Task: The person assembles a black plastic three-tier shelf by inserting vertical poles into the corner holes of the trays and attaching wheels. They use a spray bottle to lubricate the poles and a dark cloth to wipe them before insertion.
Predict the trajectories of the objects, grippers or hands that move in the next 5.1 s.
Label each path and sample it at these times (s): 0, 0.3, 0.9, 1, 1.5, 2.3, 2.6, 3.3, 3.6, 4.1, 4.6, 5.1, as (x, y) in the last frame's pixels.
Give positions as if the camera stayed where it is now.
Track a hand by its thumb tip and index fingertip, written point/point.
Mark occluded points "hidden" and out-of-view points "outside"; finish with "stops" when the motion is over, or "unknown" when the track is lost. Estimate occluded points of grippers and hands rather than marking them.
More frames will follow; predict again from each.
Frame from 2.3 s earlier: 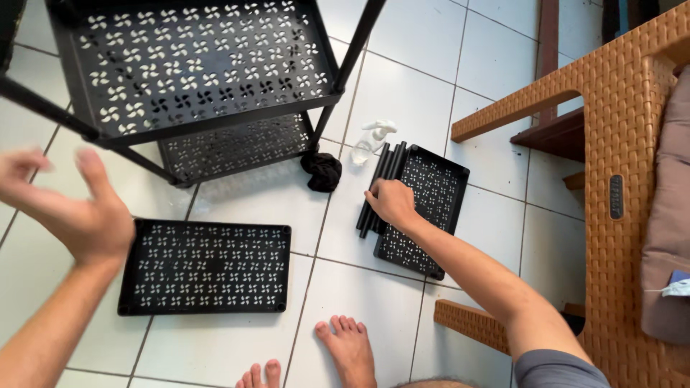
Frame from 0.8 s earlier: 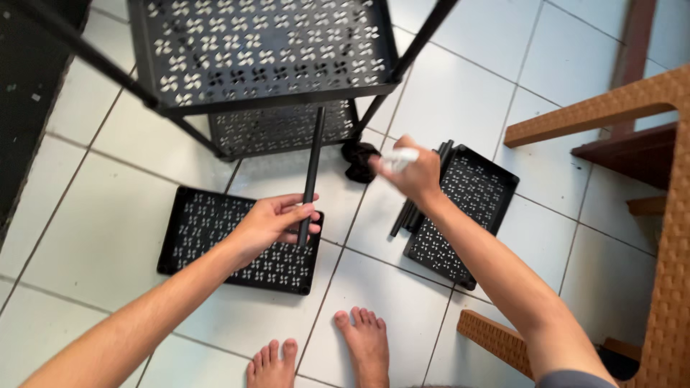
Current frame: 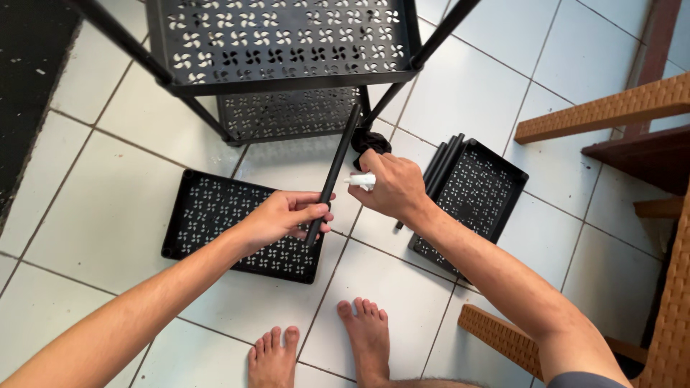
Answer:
black plastic shelf frame: (286, 43) (286, 43) (286, 43) (286, 43) (286, 43) (286, 43) (286, 43) (286, 43) (286, 43) (286, 43) (286, 43) (301, 22)
black plastic pole: (334, 175) (341, 181) (334, 174) (329, 168) (316, 168) (346, 209) (333, 229) (334, 230) (319, 246) (330, 257) (377, 228) outside
clear spray bottle with white trigger: (364, 181) (391, 154) (439, 137) stops
dark cloth: (370, 147) (370, 147) (370, 147) (370, 147) (309, 194) (312, 204) (305, 241) (321, 259) (374, 148) (380, 135) (380, 156) (380, 175)
left hand: (322, 205)/(333, 200) (325, 212)/(336, 205) (320, 206)/(331, 199) (316, 200)/(329, 195) (303, 206)/(311, 215) (303, 188)/(304, 180) (312, 208)/(334, 204) (326, 229)/(335, 228) (317, 223)/(330, 233) (333, 246)/(346, 248) (368, 201)/(372, 196) (317, 71)/(335, 43)
right hand: (351, 182)/(369, 171) (372, 150)/(396, 145) (395, 154)/(429, 151) (365, 171)/(388, 138) (342, 215)/(318, 211) (329, 220)/(322, 208) (338, 294)/(313, 259) (355, 255)/(337, 258) (369, 176)/(366, 169) (388, 149)/(375, 142) (357, 176)/(358, 169) outside

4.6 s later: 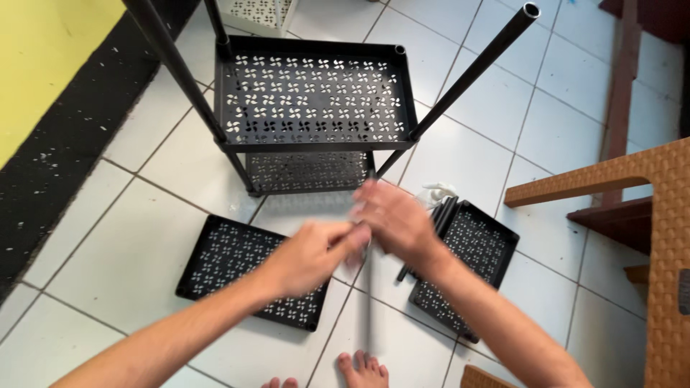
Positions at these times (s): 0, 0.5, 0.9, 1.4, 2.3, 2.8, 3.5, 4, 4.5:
black plastic shelf frame: (313, 102) (317, 103) (301, 108) (306, 103) (299, 113) (298, 116) (319, 109) stops
black plastic pole: (369, 264) (556, 77) (504, 53) (455, 59) (415, 65) hidden hidden hidden hidden
clear spray bottle with white trigger: (433, 196) (433, 196) (433, 196) (433, 196) (433, 196) (433, 196) (433, 196) (433, 196) (422, 209)
dark cloth: (374, 211) (374, 231) stops
black perforated tray: (254, 272) (254, 272) (254, 272) (254, 272) (254, 272) (260, 274) (319, 238) (329, 198) (332, 201)
left hand: (362, 237)/(365, 236) (326, 137)/(341, 119) (270, 135)/(307, 119) (272, 137)/(309, 120) (327, 171)/(320, 121) (294, 161)/(295, 128) (263, 280)/(272, 250) (285, 237)/(276, 217) (290, 246)/(283, 216)
right hand: (353, 219)/(354, 212) (505, 73)/(507, 64) (454, 71)/(456, 61) (418, 85)/(432, 75) (478, 138)/(486, 127) (311, 329)/(294, 319) (376, 229)/(360, 219) (390, 215)/(411, 213) (409, 195)/(422, 196)

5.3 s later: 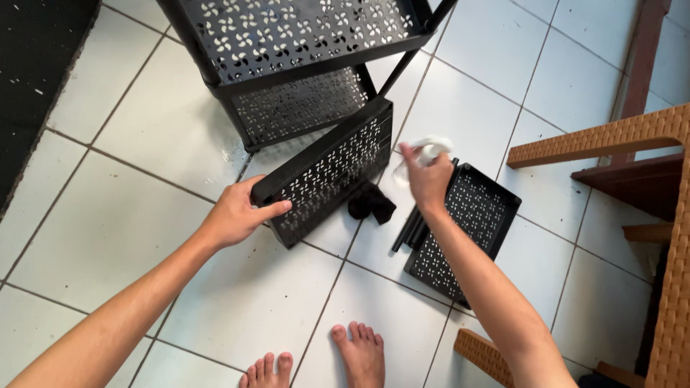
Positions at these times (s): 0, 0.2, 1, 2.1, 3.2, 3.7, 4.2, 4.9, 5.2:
clear spray bottle with white trigger: (420, 158) (420, 157) (434, 179) stops
dark cloth: (371, 204) (371, 204) (254, 213) (287, 172) (358, 177) (387, 147) (359, 125) (369, 143) (339, 196)
black perforated tray: (327, 172) (317, 159) (317, 164) (315, 160) (311, 187) (307, 192) (310, 176) (305, 166) (292, 183)
left hand: (289, 203)/(282, 195) (276, 210)/(262, 201) (269, 223)/(269, 201) (276, 227)/(267, 213) (267, 218)/(271, 206) (243, 235)/(255, 211) (273, 207)/(269, 159) (284, 195)/(260, 196) (271, 207)/(243, 209)
right hand: (401, 146)/(410, 154) (399, 153)/(423, 144) (282, 229)/(256, 216) (299, 191)/(286, 177) (362, 181)/(362, 169) (389, 149)/(394, 140) (369, 123)/(371, 106) (379, 126)/(363, 121) (343, 176)/(339, 174)

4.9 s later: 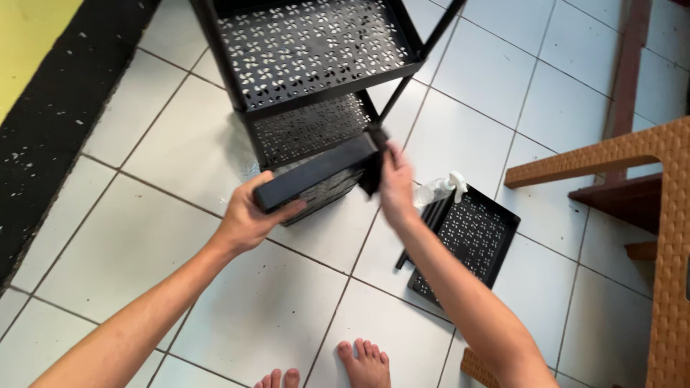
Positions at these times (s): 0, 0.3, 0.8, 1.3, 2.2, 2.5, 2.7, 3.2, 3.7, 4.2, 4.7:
black plastic shelf frame: (313, 54) (313, 54) (313, 54) (315, 78) (308, 103) (334, 106) (339, 99) (333, 107) (331, 115) (330, 121) (306, 108)
dark cloth: (374, 164) (347, 217) (349, 231) (357, 278) stops
black perforated tray: (321, 178) (311, 191) (346, 247) outside outside outside outside outside outside outside outside
left hand: (303, 205)/(281, 207) (292, 215)/(268, 217) (244, 284)/(217, 243) outside/(255, 42) outside/(248, 42) outside/(248, 55) outside/(239, 42) outside/(240, 53) outside/(199, 43) outside/(178, 61) outside
right hand: (382, 147)/(368, 144) (351, 197)/(347, 195) (427, 253)/(438, 223) outside (443, 25)/outside (543, 2)/outside (546, 5)/(521, 6) (617, 2)/(520, 22) outside/(545, 40) outside/(542, 40) (534, 60)/(470, 85)

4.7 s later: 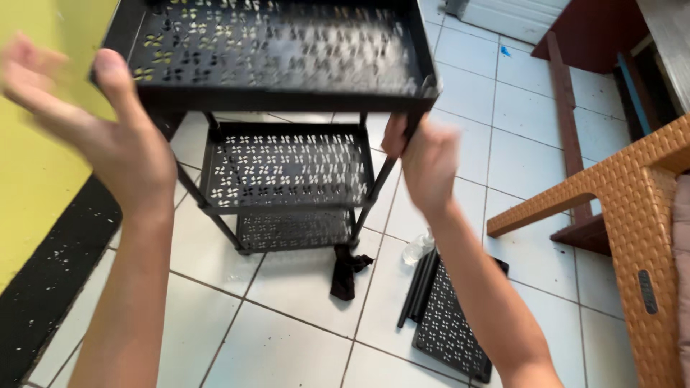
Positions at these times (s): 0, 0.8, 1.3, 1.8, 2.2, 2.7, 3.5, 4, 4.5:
black plastic shelf frame: (289, 170) (210, 184) (309, 193) (313, 203) (337, 155) (323, 195) (325, 207) (320, 203) (322, 192)
black plastic pole: (363, 119) (372, 128) (378, 135) (377, 172) (306, 199) (228, 198) stops
black perforated tray: (275, 48) (228, 74) (247, 67) (266, 64) (291, 59) (318, 73) (316, 86) (308, 85) (312, 82)
left hand: (133, 72)/(123, 67) (356, 163)/(344, 166) (307, 178)/(307, 156) (287, 165)/(303, 138) (347, 204)/(295, 156) (209, 124)/(201, 144) (147, 118)/(159, 152) (146, 127)/(158, 151) (144, 125)/(149, 146)
right hand: (436, 113)/(402, 135) (366, 198)/(334, 180) (394, 121)/(383, 90) (414, 82)/(404, 137) (356, 176)/(301, 180) (517, 63)/(450, 129) (557, 97)/(475, 153) (544, 89)/(477, 154) (512, 72)/(471, 148)

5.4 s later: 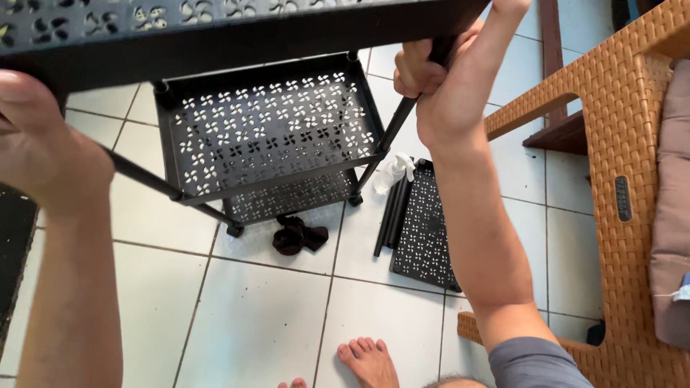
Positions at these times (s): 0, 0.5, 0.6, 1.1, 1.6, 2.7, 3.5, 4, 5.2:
black plastic shelf frame: (270, 131) (258, 127) (260, 114) (265, 98) stops
black plastic pole: (140, 175) (122, 151) (126, 129) (147, 99) (147, 99) (147, 99) hidden hidden hidden
clear spray bottle with white trigger: (391, 174) (391, 174) (391, 174) (391, 174) (391, 174) (391, 174) (372, 167) (229, 269) (280, 241)
black plastic pole: hidden hidden hidden (380, 221) (399, 194) (342, 216) (282, 204) (271, 202) (283, 244)
left hand: (43, 102)/(40, 94) (133, 162)/(148, 156) (136, 131)/(148, 137) (221, 157)/(208, 158) (314, 257)/(321, 238) (320, 265)/(325, 245) (279, 250)/(292, 236) (266, 245)/(282, 236) (257, 284)/(275, 276)
right hand: outside/(437, 77) (397, 196)/(403, 194) (395, 205)/(408, 196) (378, 201)/(402, 203) (389, 185)/(408, 195) (328, 215)/(322, 217) (387, 165)/(415, 146) (295, 284)/(302, 267) (314, 226)/(321, 226)

